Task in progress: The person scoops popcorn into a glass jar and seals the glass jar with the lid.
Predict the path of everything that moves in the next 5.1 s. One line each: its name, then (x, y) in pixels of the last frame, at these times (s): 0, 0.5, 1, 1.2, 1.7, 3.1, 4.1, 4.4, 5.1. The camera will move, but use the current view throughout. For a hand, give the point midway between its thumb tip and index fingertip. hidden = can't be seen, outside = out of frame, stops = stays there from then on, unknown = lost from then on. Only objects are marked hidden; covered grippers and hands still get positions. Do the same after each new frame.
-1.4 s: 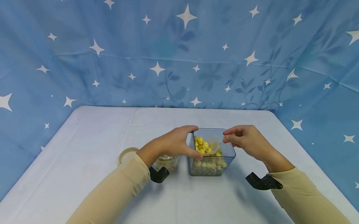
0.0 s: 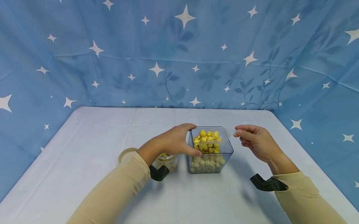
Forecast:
translucent plastic scoop: (215, 136) (220, 132) (221, 130) (218, 130) (210, 131) (185, 138) (182, 138) (181, 138) (186, 136)
right hand: (239, 131) (244, 127) (245, 126) (243, 126) (235, 126) (208, 132) (200, 130) (200, 130) (207, 127)

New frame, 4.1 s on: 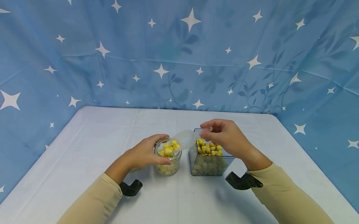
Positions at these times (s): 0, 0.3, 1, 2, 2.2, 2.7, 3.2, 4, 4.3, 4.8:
translucent plastic scoop: (186, 139) (185, 139) (189, 137) (224, 132) (228, 132) (226, 135) (223, 138) (216, 145) stops
left hand: (173, 148) (173, 149) (172, 148) (182, 138) (187, 136) (203, 139) (205, 139) stops
right hand: (203, 131) (204, 131) (210, 129) (246, 124) (249, 124) (247, 126) (240, 129) (225, 138) stops

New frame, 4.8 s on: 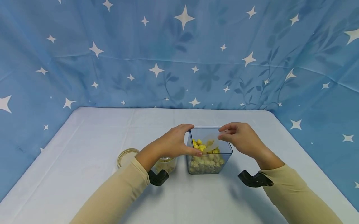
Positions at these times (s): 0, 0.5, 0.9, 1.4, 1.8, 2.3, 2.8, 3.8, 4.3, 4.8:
translucent plastic scoop: (211, 142) (209, 141) (208, 139) (210, 137) (211, 136) stops
right hand: (221, 134) (220, 134) (221, 133) (227, 132) (231, 131) (231, 133) (231, 134) (233, 134) (238, 132) (237, 133)

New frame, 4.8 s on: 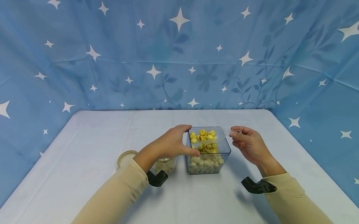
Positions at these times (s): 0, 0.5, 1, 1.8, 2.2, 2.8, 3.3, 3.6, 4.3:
translucent plastic scoop: (211, 135) (211, 134) (211, 133) (211, 133) (211, 133) (211, 133) (215, 132) (217, 131) (205, 129)
right hand: (234, 132) (232, 132) (233, 132) (232, 131) (231, 131) (231, 130) (235, 129) (237, 128) (227, 125)

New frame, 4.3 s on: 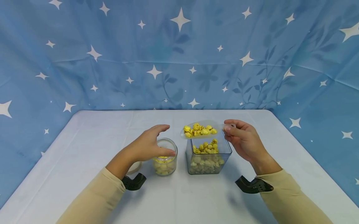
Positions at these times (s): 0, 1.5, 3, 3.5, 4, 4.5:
translucent plastic scoop: (205, 129) (186, 137) (182, 136) (184, 136) (207, 131) (222, 132)
right hand: (228, 126) (204, 127) (199, 126) (204, 127) (225, 123) (241, 123)

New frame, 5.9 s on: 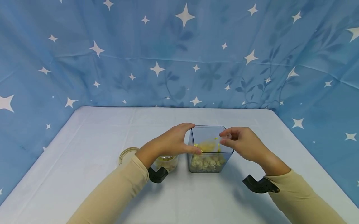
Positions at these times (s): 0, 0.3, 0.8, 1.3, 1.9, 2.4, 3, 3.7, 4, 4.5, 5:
translucent plastic scoop: (210, 145) (210, 145) (211, 140) (213, 135) (214, 132) (215, 132) (216, 128) (197, 131) (192, 134) (191, 134) (206, 131)
right hand: (223, 139) (222, 139) (227, 134) (233, 131) (234, 129) (237, 130) (240, 126) (220, 124) (214, 124) (214, 125) (224, 125)

